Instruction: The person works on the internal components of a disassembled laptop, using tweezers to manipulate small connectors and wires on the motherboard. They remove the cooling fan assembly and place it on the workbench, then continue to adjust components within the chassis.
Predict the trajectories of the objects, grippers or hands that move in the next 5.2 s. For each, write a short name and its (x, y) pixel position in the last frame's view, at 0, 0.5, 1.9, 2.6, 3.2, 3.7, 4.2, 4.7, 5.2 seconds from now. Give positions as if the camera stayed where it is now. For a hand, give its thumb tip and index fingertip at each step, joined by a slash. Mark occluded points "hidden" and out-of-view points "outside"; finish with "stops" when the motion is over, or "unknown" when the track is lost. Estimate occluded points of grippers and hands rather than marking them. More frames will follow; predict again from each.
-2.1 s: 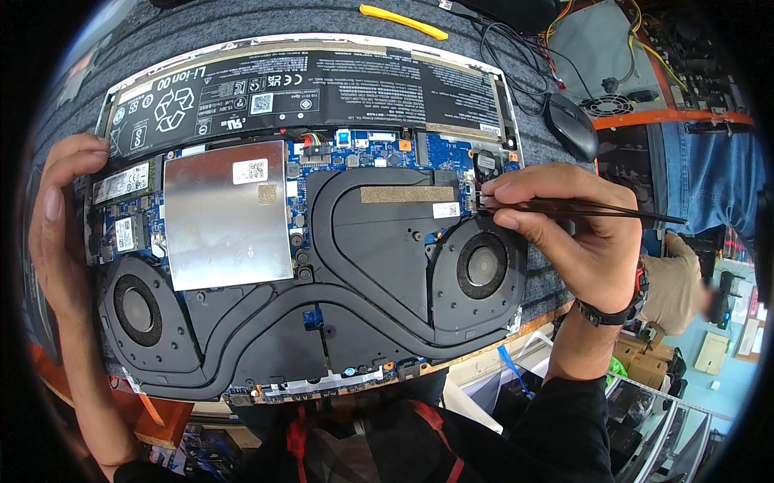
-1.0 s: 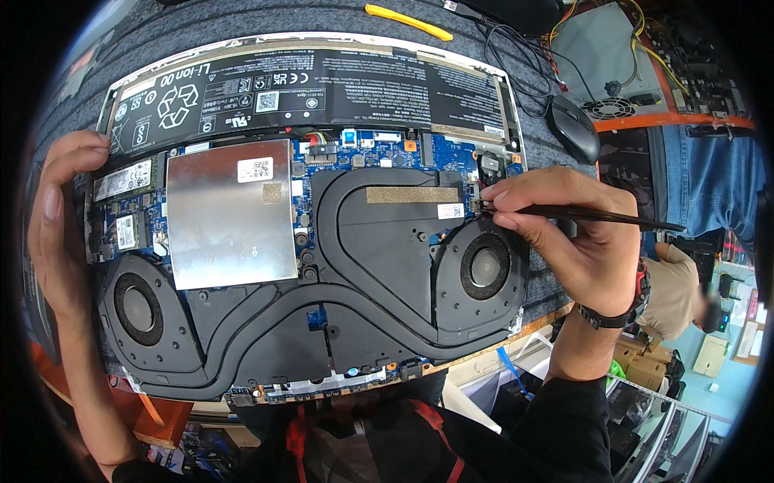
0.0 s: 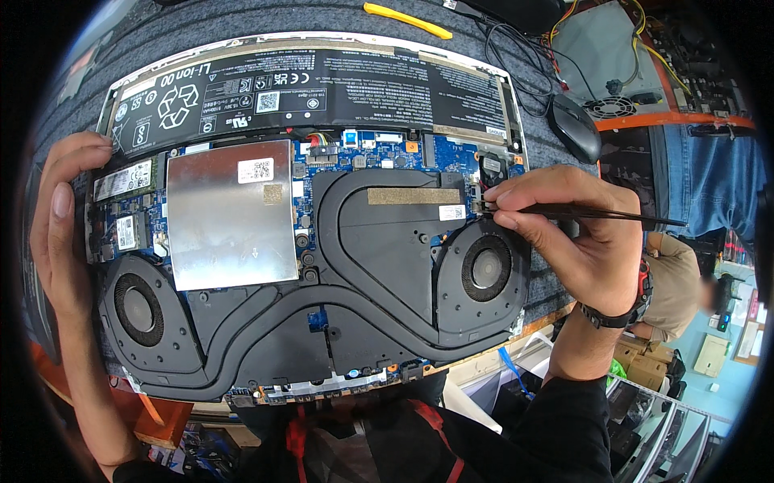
black tweezers: (587, 214) (586, 215) (586, 216) (585, 214) (597, 212) (639, 173) (412, 157) (201, 113) hidden
left hand: (64, 190)/(98, 159) (64, 189)/(97, 160) (63, 189)/(98, 158) (63, 191)/(97, 157) (60, 192)/(96, 161) (70, 175)/(109, 154) (69, 171)/(118, 144) (73, 164)/(120, 144) (72, 156)/(115, 137)
right hand: (508, 217)/(508, 198) (508, 219)/(510, 196) (508, 220)/(508, 198) (512, 215)/(511, 197) (530, 223)/(534, 191) (599, 196)/(603, 129) (264, 260)/(228, 179) (189, 234)/(166, 218) unknown

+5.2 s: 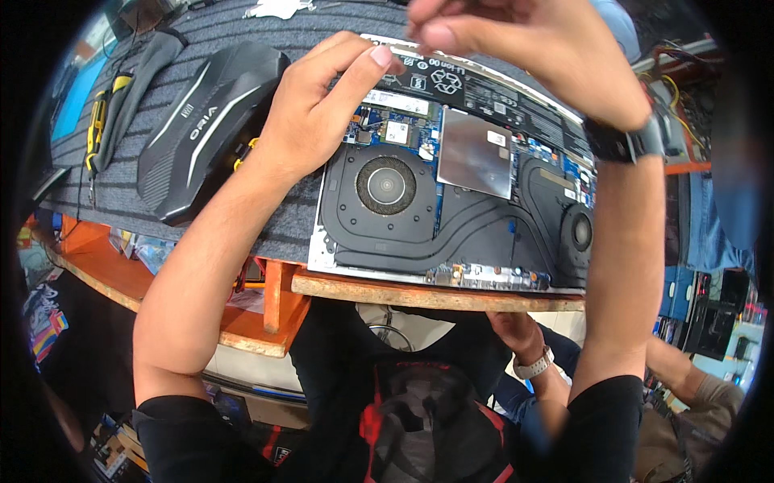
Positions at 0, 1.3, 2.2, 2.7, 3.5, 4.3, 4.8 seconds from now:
black tweezers: hidden outside outside outside outside (572, 183) (491, 95)
left hand: (382, 61)/(390, 74) outside outside (350, 482)/(352, 475) (353, 480)/(353, 473) (376, 86)/(378, 105) (381, 44)/(399, 63)
right hand: (449, 27)/(421, 8) outside outside outside outside (522, 192)/(513, 181) (439, 146)/(443, 134)

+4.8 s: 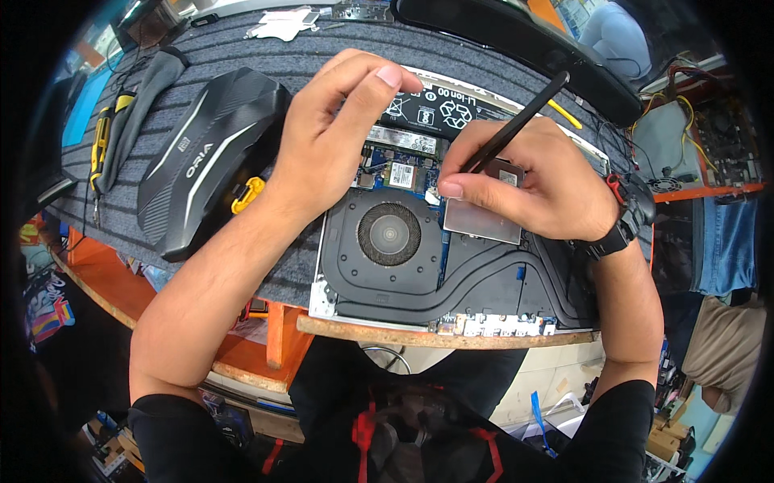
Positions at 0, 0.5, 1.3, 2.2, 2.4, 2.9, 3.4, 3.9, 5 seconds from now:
black tweezers: (508, 132) (500, 119) (502, 121) (502, 119) (502, 120) (497, 114) (494, 110) (497, 115) (492, 110)
left hand: (385, 72)/(406, 90) (378, 65)/(400, 92) (382, 69)/(403, 96) (383, 72)/(403, 100) (384, 74)/(404, 102) (407, 88)/(414, 101) (417, 89)/(417, 96) stops
right hand: (449, 190)/(454, 174) (445, 184)/(449, 174) (448, 182)/(452, 175) (445, 183)/(450, 173) (445, 183)/(449, 176) (446, 174)/(450, 173) stops

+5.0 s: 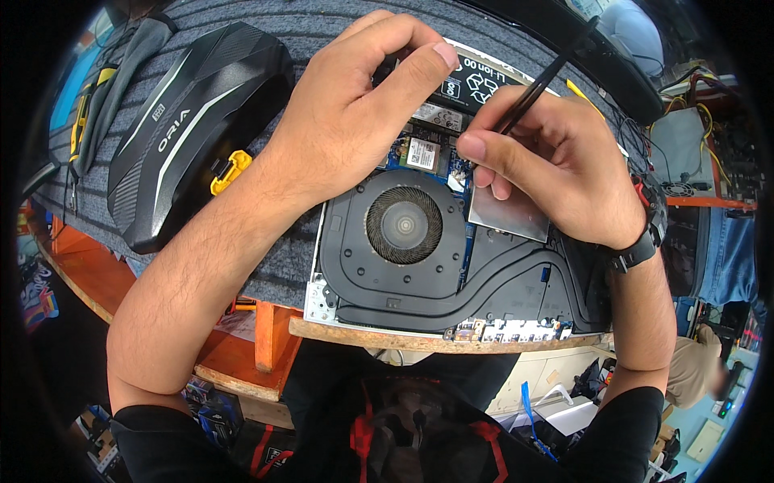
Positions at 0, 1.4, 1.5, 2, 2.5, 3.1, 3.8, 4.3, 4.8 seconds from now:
black tweezers: (532, 92) (539, 101) (539, 101) (536, 97) (540, 100) (535, 98) (537, 98) (554, 103) (708, 216)
left hand: (444, 54)/(447, 69) (441, 56)/(446, 68) (441, 56)/(447, 68) (443, 54)/(447, 68) (442, 54)/(447, 67) (441, 55)/(447, 65) (444, 55)/(448, 65) (443, 53)/(448, 66) (448, 138)/(444, 118)
right hand: (471, 154)/(473, 150) (477, 155)/(474, 156) (478, 156)/(475, 157) (473, 149)/(474, 152) (478, 154)/(475, 156) (475, 149)/(474, 151) (474, 148)/(475, 151) (492, 149)/(485, 151) (693, 210)/(673, 184)

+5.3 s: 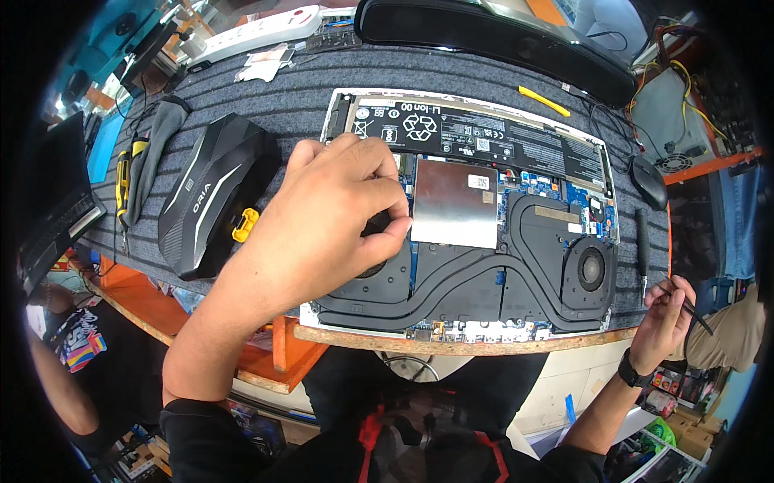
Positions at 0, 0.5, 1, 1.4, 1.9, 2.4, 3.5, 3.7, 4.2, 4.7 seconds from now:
black tweezers: (687, 308) (672, 309) (644, 267) (608, 224) (628, 230) hidden hidden hidden hidden hidden
left hand: (386, 228)/(385, 216) (371, 222)/(377, 206) (365, 220)/(378, 198) (370, 224)/(371, 200) (317, 238)/(319, 181) (341, 331)/(378, 234) (318, 328)/(335, 218) (321, 329)/(337, 222) (315, 322)/(342, 227) (315, 324)/(342, 227)
right hand: (681, 295)/(675, 277) (666, 297)/(660, 280) (640, 270)/(635, 258) (599, 225)/(604, 207) (623, 251)/(632, 234) (582, 307)/(594, 278) (578, 336)/(617, 241) (578, 336)/(618, 243) (577, 334)/(610, 240) (574, 331)/(609, 239)

